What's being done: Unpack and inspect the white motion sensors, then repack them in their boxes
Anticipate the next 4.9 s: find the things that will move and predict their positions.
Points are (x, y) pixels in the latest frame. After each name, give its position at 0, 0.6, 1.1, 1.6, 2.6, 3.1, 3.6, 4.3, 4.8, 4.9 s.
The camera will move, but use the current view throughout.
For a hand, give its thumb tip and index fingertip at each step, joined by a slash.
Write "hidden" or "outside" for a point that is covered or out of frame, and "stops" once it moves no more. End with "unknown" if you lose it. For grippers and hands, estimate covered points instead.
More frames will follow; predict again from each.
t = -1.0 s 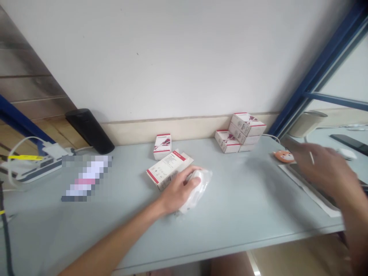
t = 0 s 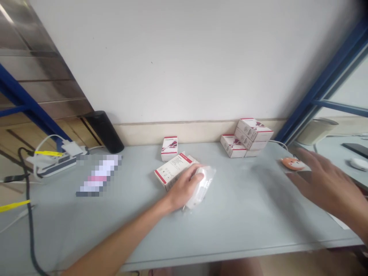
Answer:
white motion sensor in clear bag: (199, 186) (191, 185) (194, 155) (193, 155) (202, 145) (200, 142) (196, 141) (198, 147) (193, 157) (195, 158)
red and white sensor box: (174, 169) (174, 169) (174, 169) (174, 169) (189, 165) (188, 161) (189, 165) (194, 169) stops
left hand: (203, 173)/(207, 169) (193, 162)/(209, 173) (191, 153)/(187, 147) (183, 146)/(189, 153) (194, 172)/(193, 157) (194, 167)/(187, 150) (191, 160)/(179, 139) (193, 165)/(179, 143) (194, 167)/(182, 145) (195, 167)/(187, 149)
right hand: (278, 171)/(283, 150) (201, 164)/(194, 166) (209, 149)/(213, 154) (209, 154)/(210, 151) (206, 154)/(212, 150) (204, 157)/(213, 157) (205, 157)/(208, 158) (205, 157)/(209, 157) (208, 160)/(205, 158) (208, 160)/(207, 151)

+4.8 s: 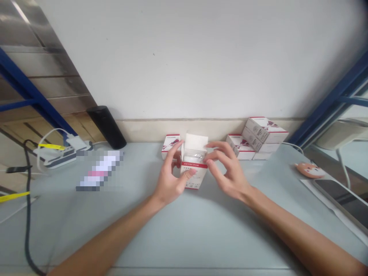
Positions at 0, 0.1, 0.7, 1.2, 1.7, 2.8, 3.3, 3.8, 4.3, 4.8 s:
red and white sensor box: (193, 172) (194, 172) (197, 173) (192, 165) (187, 155) (182, 147) stops
red and white sensor box: (240, 146) (240, 146) (240, 146) (240, 146) (240, 146) (220, 149) (193, 163) (205, 173) (208, 181) (195, 175)
left hand: (194, 169)/(182, 144) (195, 169)/(188, 149) (202, 175)/(199, 160) (189, 162)/(185, 150) (176, 161)/(178, 150) (176, 159)/(183, 153) (198, 173)/(190, 152) (207, 188)/(200, 161) (202, 187)/(213, 190) (206, 184)/(194, 187)
right hand: (210, 163)/(206, 160) (210, 162)/(210, 152) (210, 160)/(208, 160) (201, 175)/(201, 150) (199, 175)/(189, 162) (222, 155)/(223, 145) unknown

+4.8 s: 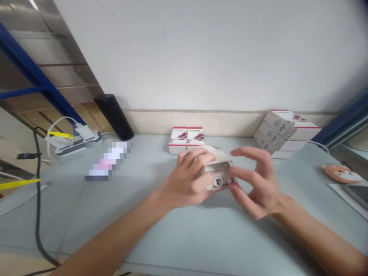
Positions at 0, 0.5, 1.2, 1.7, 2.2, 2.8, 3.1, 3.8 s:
red and white sensor box: (213, 172) (214, 169) (206, 161) (207, 160) (206, 160) (206, 158) (204, 158) (207, 158)
left hand: (221, 182)/(207, 184) (211, 175)/(206, 189) (202, 166)/(209, 170) (204, 166)/(212, 167) (205, 167)/(212, 169) (205, 166)/(209, 166) (204, 166)/(209, 162) (204, 169)/(214, 167)
right hand: (234, 182)/(226, 175) (237, 170)/(227, 162) (240, 154)/(244, 147) (231, 155)/(229, 148) (229, 172)/(215, 169) (226, 168)/(220, 172) (237, 151)/(233, 147) (229, 163)/(223, 160)

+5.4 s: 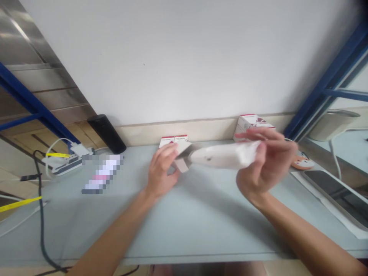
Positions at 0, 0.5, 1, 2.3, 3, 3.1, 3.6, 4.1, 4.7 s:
red and white sensor box: (177, 155) (208, 138) (205, 147) stops
white motion sensor: (217, 157) (242, 135) (227, 148) (192, 172) (191, 172) (191, 172) (188, 167) (191, 169) (192, 177)
clear plastic bag: (224, 156) (241, 135) (229, 146) (204, 137) (197, 136) stops
left hand: (180, 165)/(178, 153) (205, 142)/(217, 133) (202, 152)/(205, 142) (186, 170)/(194, 166) (187, 172)/(193, 168) (186, 171)/(193, 167) (183, 166)/(191, 161) (184, 165)/(193, 161) (186, 169)/(193, 169)
right hand: (257, 145)/(257, 145) (264, 127)/(264, 132) (243, 133)/(245, 139) (216, 129)/(220, 127) (203, 133)/(204, 130) (204, 133)/(204, 129) (200, 137)/(198, 138) (199, 151)/(201, 166) (215, 137)/(213, 147)

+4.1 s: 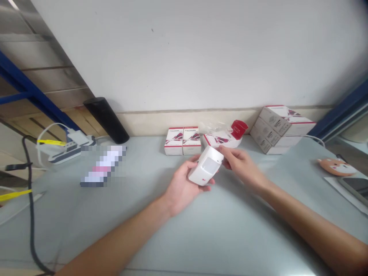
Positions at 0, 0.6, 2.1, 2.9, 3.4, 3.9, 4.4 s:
white motion sensor: (205, 166) (208, 177) (233, 181) (211, 185) (211, 191) (209, 188) (198, 172)
left hand: (198, 162)/(207, 157) (200, 167)/(209, 167) (180, 249)/(179, 219) (208, 167)/(225, 183) (203, 178)/(223, 190) (201, 178)/(220, 182) (191, 163)/(209, 169)
right hand: (218, 146)/(218, 165) (239, 130)/(233, 142) (237, 143)/(235, 140) (286, 116)/(279, 124) (334, 103)/(321, 113) unknown

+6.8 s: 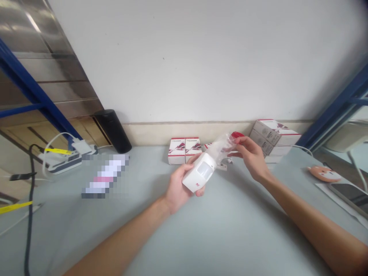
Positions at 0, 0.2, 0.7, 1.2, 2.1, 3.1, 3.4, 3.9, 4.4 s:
white motion sensor: (199, 172) (198, 172) (203, 172) (201, 169) (195, 167) (209, 166) (208, 167) (202, 165) (192, 159)
clear plastic bag: (220, 148) (219, 147) (212, 148) (211, 143) (206, 150) (209, 162) (208, 165) (203, 164) (192, 158)
left hand: (195, 165)/(204, 156) (194, 164)/(204, 159) (202, 171)/(196, 150) (201, 169)/(201, 157) (193, 158)/(201, 160) (207, 177)/(208, 166) (209, 178)/(207, 160) (207, 171)/(202, 160) (193, 156)/(191, 148)
right hand: (234, 144)/(236, 145) (235, 143)/(237, 144) (216, 159)/(210, 156) (220, 156)/(217, 157) (206, 166)/(200, 169) (216, 178)/(215, 170) (213, 180)/(209, 176) (207, 187)/(202, 168) (213, 160)/(209, 153)

